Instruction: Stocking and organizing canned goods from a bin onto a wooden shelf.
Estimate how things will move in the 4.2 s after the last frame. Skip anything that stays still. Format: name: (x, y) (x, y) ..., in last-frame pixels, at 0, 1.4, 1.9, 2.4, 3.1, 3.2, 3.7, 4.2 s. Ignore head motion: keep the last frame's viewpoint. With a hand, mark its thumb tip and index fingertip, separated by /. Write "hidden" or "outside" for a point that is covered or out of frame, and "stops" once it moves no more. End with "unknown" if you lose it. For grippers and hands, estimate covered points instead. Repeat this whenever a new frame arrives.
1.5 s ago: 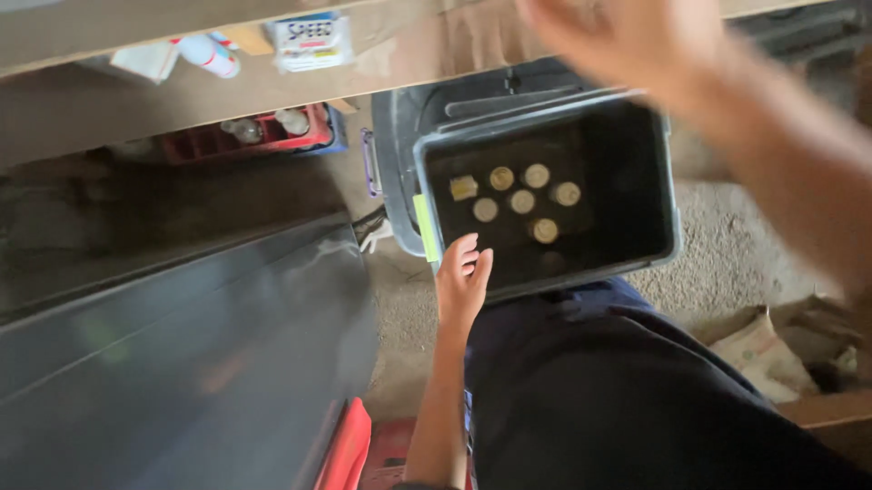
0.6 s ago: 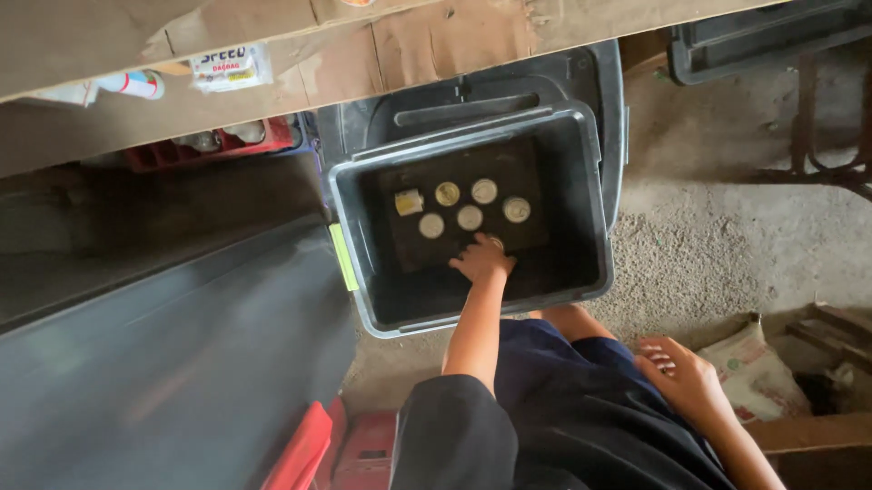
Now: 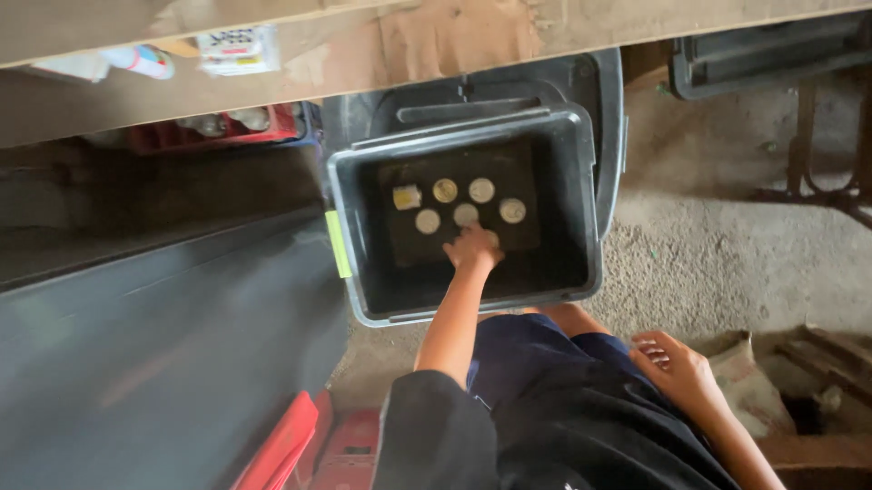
tall yellow-orange can: (486, 241) (275, 245) outside outside (292, 24) stops
small can with yellow and white label: (406, 196) (406, 196) (406, 196) (406, 196) (406, 196) (406, 196) (416, 216) (428, 208)
left hand: (501, 256)/(472, 226) (286, 307)/(285, 246) (294, 337)/(299, 310) (304, 329)/(310, 306) (428, 237)/(423, 230) (431, 233)/(425, 228) (433, 221)/(407, 219) (420, 213)/(423, 217)
right hand: (634, 354)/(638, 339) (306, 236)/(272, 159) (237, 3)/outside outside (545, 329)/(557, 312) (568, 351)/(579, 336) (629, 383)/(635, 371) (585, 348)/(590, 336)

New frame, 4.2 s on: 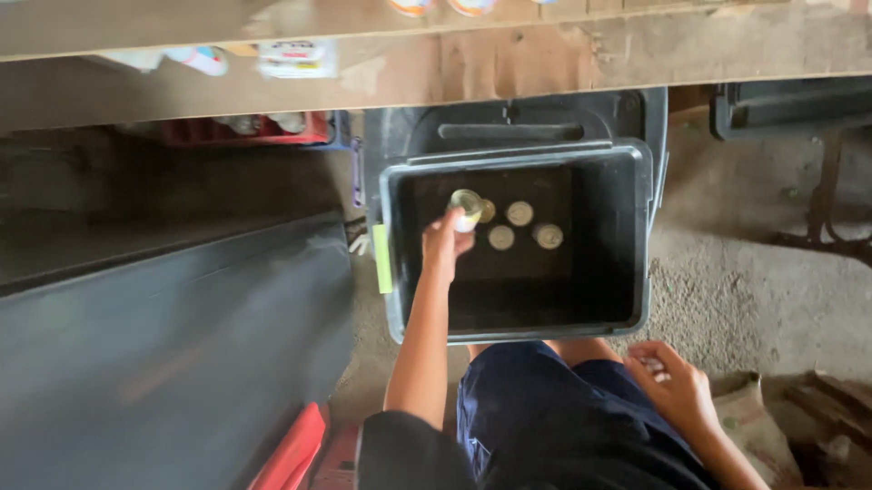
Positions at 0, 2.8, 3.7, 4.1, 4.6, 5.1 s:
small white Carnation milk can: (462, 234) (462, 234) (462, 235) (484, 235) (475, 319) (452, 316)
left hand: (458, 213)/(457, 219) (360, 273)/(375, 254) (465, 248)/(454, 224) (484, 255)/(470, 221) (444, 330)/(474, 261) (483, 334)/(409, 293)

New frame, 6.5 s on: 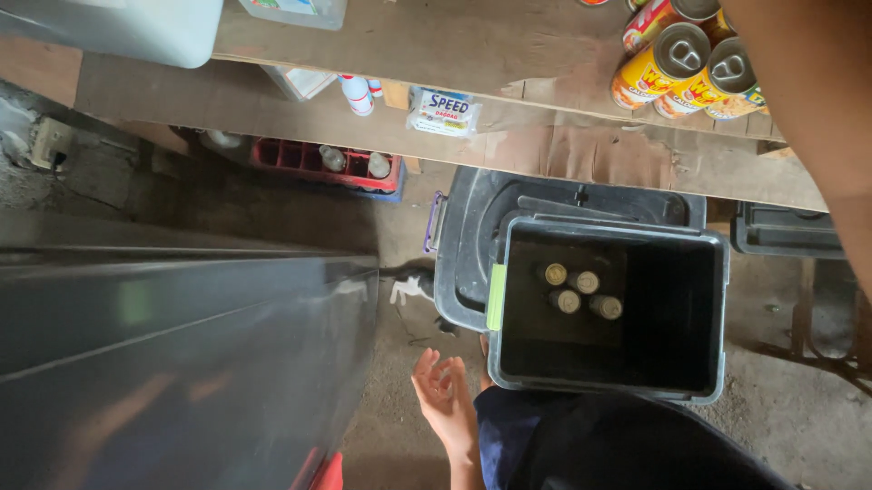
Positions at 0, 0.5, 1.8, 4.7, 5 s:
left hand: (455, 362)/(430, 350) (485, 340)/(467, 328) (558, 285)/(549, 261) (537, 320)/(525, 299) (579, 328)/(560, 304)

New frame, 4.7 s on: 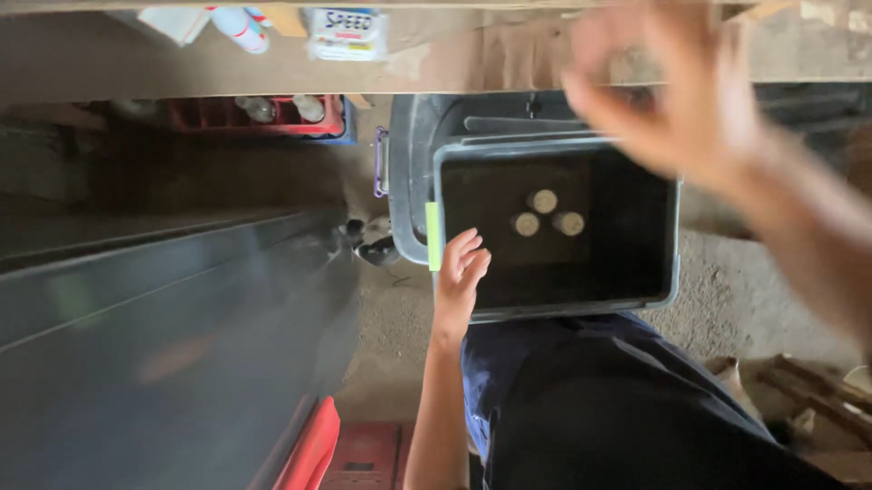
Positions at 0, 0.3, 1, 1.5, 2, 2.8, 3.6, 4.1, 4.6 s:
small silver-topped can with white and orange label: (526, 225) (526, 225) (531, 236) (615, 268) (571, 301) hidden hidden hidden hidden
left hand: (479, 254)/(469, 232) (546, 251)/(526, 229) (530, 244)/(519, 226) (615, 283)/(597, 232) (586, 314)/(549, 262) (412, 319)/(360, 316) (420, 304)/(377, 299) (528, 241)/(515, 223) (535, 237)/(534, 204)
right hand: (592, 117)/(606, 98) (658, 337)/(659, 324) (729, 356)/(726, 341) (692, 301)/(688, 281) (586, 312)/(566, 261) unknown

